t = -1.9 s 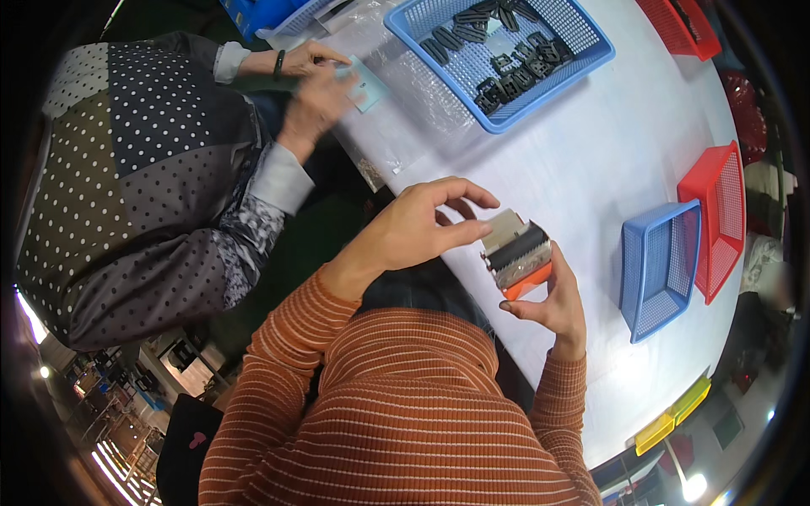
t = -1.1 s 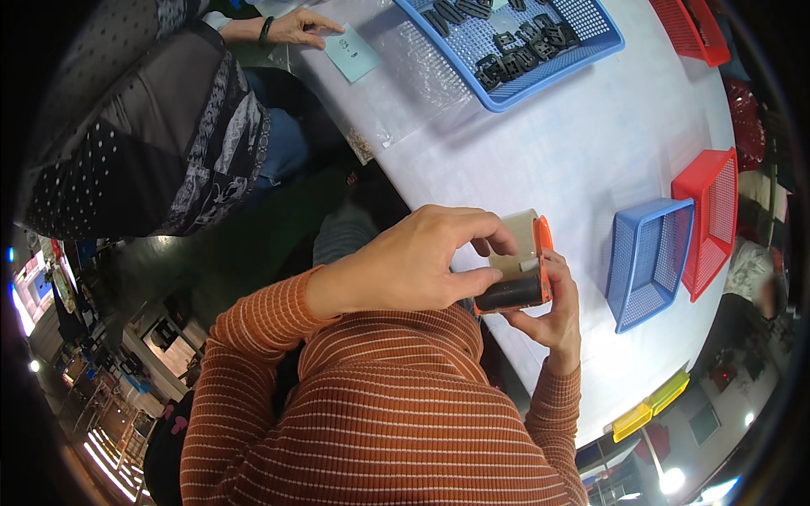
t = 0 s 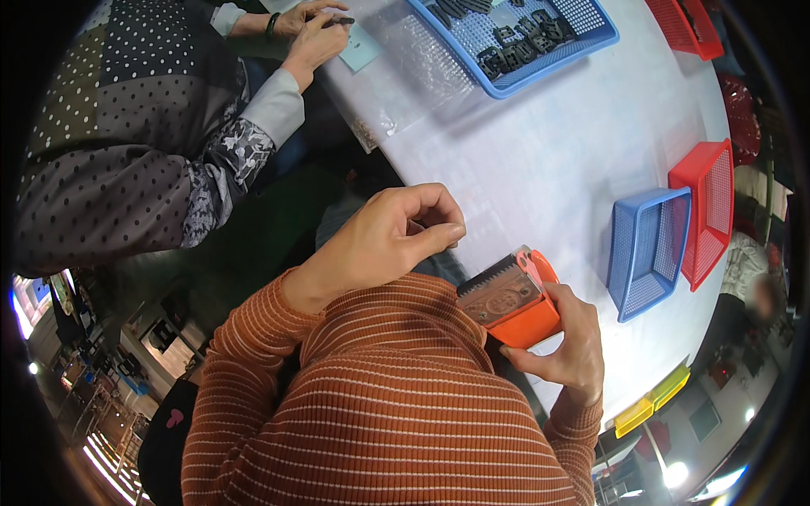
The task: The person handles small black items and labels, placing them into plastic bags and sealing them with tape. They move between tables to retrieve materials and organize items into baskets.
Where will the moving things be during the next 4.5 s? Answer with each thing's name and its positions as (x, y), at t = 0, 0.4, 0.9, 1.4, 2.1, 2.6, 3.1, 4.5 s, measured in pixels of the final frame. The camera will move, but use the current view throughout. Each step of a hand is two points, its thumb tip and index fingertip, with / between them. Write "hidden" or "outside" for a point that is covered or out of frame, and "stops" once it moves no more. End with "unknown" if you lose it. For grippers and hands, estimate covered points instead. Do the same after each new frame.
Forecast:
orange tape dispenser: (514, 299) (511, 310) (519, 326) (527, 331) (526, 221) (510, 178) (552, 186) (546, 197)
strip of clear tape: (475, 247) (476, 253) (434, 231) (403, 220) (526, 277) (513, 240) (522, 217) (393, 98)
left hand: (463, 235)/(457, 234) (464, 232)/(454, 229) (392, 164)/(383, 168) (330, 125)/(326, 133) (529, 358)/(530, 354) (514, 315)/(512, 308) (515, 203)/(508, 183) (344, 58)/(337, 62)
right hand: (507, 348)/(532, 289) (504, 362)/(528, 300) (513, 376)/(536, 318) (522, 378)/(542, 322) (521, 263)/(552, 251) (501, 213)/(534, 209) (527, 193)/(553, 192) (442, 134)/(454, 126)

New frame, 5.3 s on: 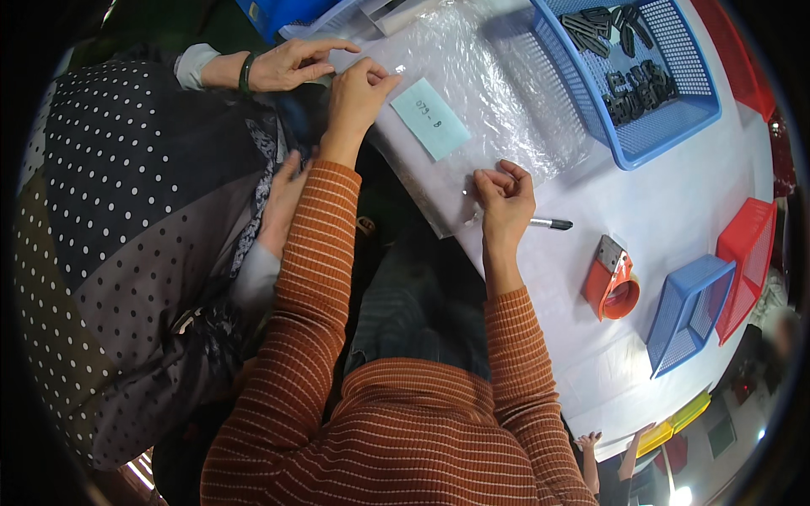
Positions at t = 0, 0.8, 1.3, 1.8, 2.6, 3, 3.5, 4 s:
orange tape dispenser: (611, 280) (611, 280) (611, 280) (611, 280) (608, 274) (610, 343) (580, 422) (566, 448)
strip of clear tape: hidden hidden hidden hidden hidden (612, 310) (576, 405) (530, 424)
left hand: (399, 78)/(382, 78) (368, 77)/(403, 68) (417, 119)/(416, 80) (422, 124)/(418, 82) (604, 232)/(610, 227) (614, 303)/(609, 298) (573, 398)/(569, 392) (508, 392)/(497, 384)
right hand: (481, 172)/(498, 164) (430, 176)/(449, 140) (426, 178)/(454, 140) (472, 218)/(500, 183) (578, 275)/(628, 258) (588, 367)/(631, 306) (554, 445)/(598, 375) (547, 467)/(585, 408)

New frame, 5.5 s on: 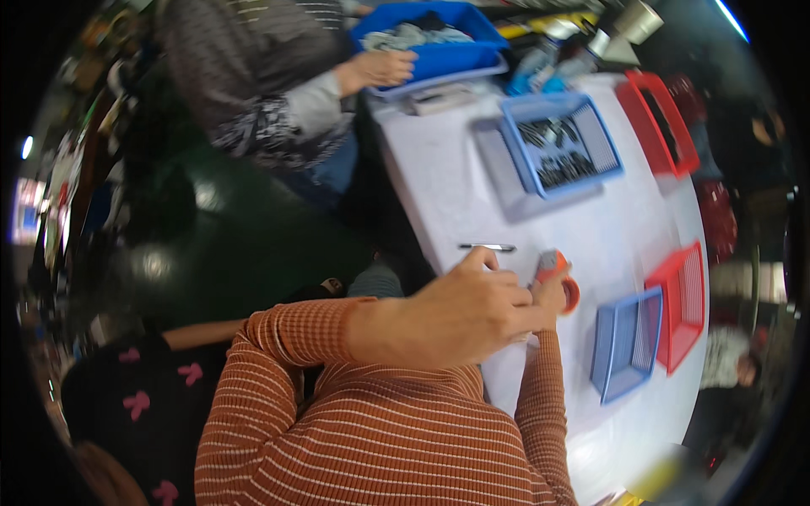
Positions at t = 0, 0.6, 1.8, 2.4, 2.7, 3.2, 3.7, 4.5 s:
strip of clear tape: (516, 339) (133, 223) outside outside outside outside stops
left hand: (515, 332)/(514, 325) (122, 182)/(120, 172) outside outside outside outside outside outside
right hand: (541, 280)/(571, 265) (456, 280)/(467, 254) outside outside outside outside outside outside

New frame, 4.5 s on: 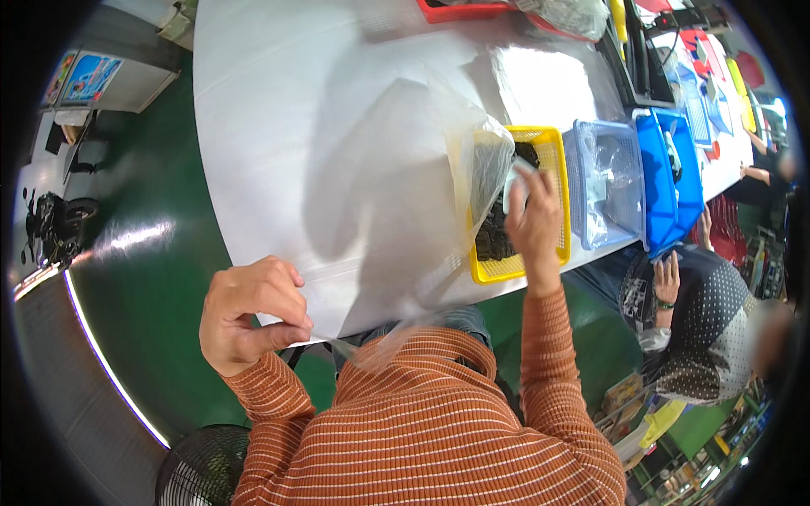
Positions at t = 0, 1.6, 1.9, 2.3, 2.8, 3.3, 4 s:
strip of clear tape: (392, 331) (260, 236) (258, 243) (255, 246) (263, 245) (266, 245) (245, 252)
clear plastic bag: (468, 158) (327, 95) (332, 98) (336, 101) stops
light blue label marked 165: (516, 181) (340, 97) (340, 104) stops
left hand: (315, 346)/(302, 324) (243, 262)/(243, 249) (243, 266)/(243, 253) (243, 269)/(244, 256) (247, 275)/(248, 264) (252, 273)/(252, 264) (191, 267)/(203, 268)
right hand: (504, 189)/(520, 170) (362, 107)/(342, 105) (376, 106)/(355, 109) (340, 133)/(336, 109) (331, 136)/(336, 109) (333, 136)/(339, 107) (286, 184)/(271, 182)

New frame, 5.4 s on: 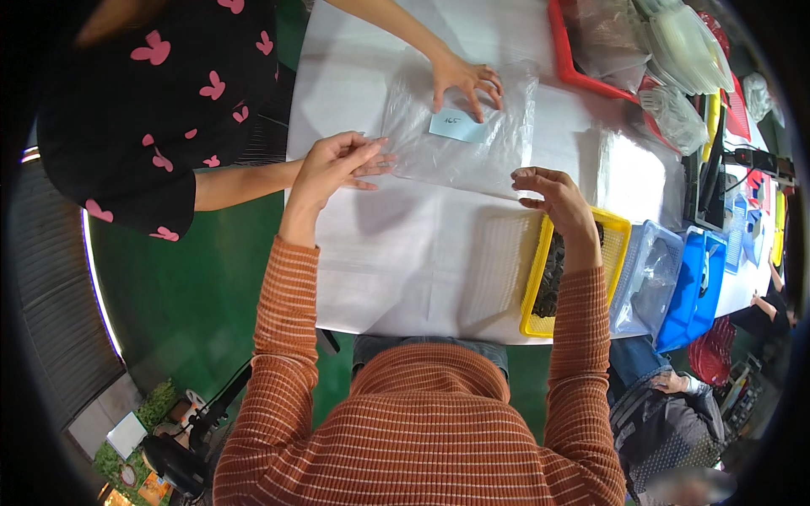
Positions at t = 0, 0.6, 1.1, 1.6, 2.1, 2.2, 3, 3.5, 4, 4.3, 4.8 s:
strip of clear tape: (449, 177) (453, 138) (457, 135) (458, 134) (454, 133) (451, 134) (458, 130) (585, 207) (620, 264) (639, 258) (581, 240)
clear plastic bag: (459, 124) (459, 124) (459, 124) (459, 124) (459, 124) (459, 124) (459, 122) (595, 211) (636, 280) (652, 285) (599, 270)
light blue label marked 165: (458, 124) (458, 124) (458, 124) (458, 124) (458, 124) (458, 124) (458, 124) (597, 212) (630, 272) (653, 278) (594, 249)
small black buckle: hidden hidden hidden hidden hidden hidden hidden hidden hidden (570, 262) (585, 268)
left hand: (370, 149)/(372, 154) (409, 118)/(399, 122) (415, 118)/(402, 120) (412, 118)/(396, 110) (439, 151)/(441, 123) (438, 149)/(440, 121) (424, 133)/(406, 104) (502, 140)/(501, 131) (569, 271)/(574, 263) (565, 269)/(573, 256) (576, 276)/(587, 263)
right hand: (524, 174)/(512, 177) (503, 138)/(506, 144) (504, 141)/(512, 148) (504, 145)/(532, 140) (444, 144)/(453, 119) (461, 147)/(472, 122) (508, 151)/(528, 139) (626, 265)/(639, 249) (616, 304)/(626, 294) (648, 303)/(659, 282) (564, 317)/(573, 302)

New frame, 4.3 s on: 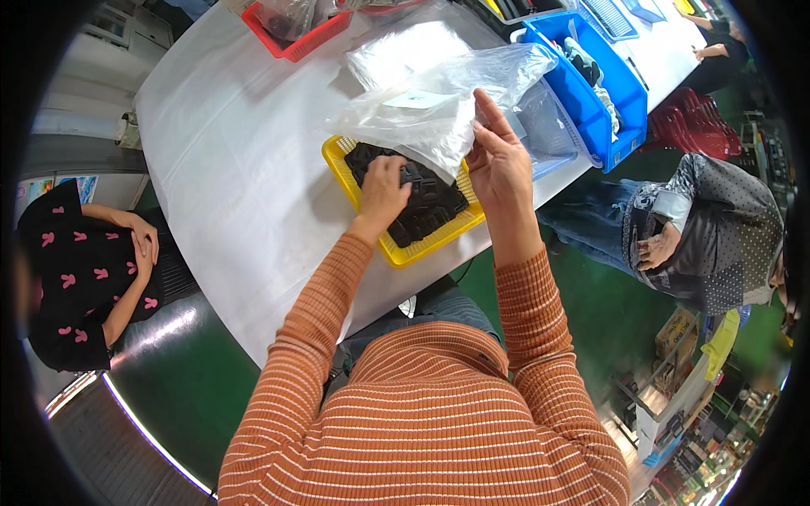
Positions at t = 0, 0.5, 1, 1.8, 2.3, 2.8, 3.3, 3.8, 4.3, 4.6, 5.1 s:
strip of clear tape: (413, 104) (393, 147) (394, 151) (382, 128) (378, 125) hidden hidden hidden hidden (283, 165) (290, 189)
clear plastic bag: (433, 108) (404, 154) (399, 156) (393, 132) (388, 126) (285, 178) (261, 167) (266, 166) (293, 168) (287, 171) (289, 192)
light blue label marked 165: (413, 101) (393, 143) (393, 146) (383, 123) (378, 121) (267, 209) hidden hidden hidden (282, 163) (288, 188)
yellow basket of black buckles: (405, 187) (405, 187) (405, 178) (394, 158) (398, 158) (398, 158) (398, 158) (398, 158) (404, 183) (441, 276) (416, 272)
small black buckle: (404, 175) (411, 166) (406, 172) (395, 149) (390, 149) (401, 153) hidden hidden hidden hidden hidden
left hand: (407, 184)/(400, 167) (412, 180)/(407, 161) (351, 167)/(319, 139) (338, 143)/(298, 121) (326, 123)/(311, 116) (227, 212)/(225, 201) (237, 218)/(232, 207) (252, 190)/(256, 190) (268, 197)/(266, 192) (311, 210)/(320, 183) (309, 265)/(327, 227)
right hand: (475, 127)/(475, 98) (442, 225)/(444, 203) (462, 221)/(481, 218) (447, 196)/(465, 187) (397, 148)/(392, 141) (406, 160)/(407, 149) (317, 152)/(312, 145) (318, 201)/(328, 182) (446, 234)/(441, 230) (505, 330)/(498, 321) (495, 289)/(489, 282)

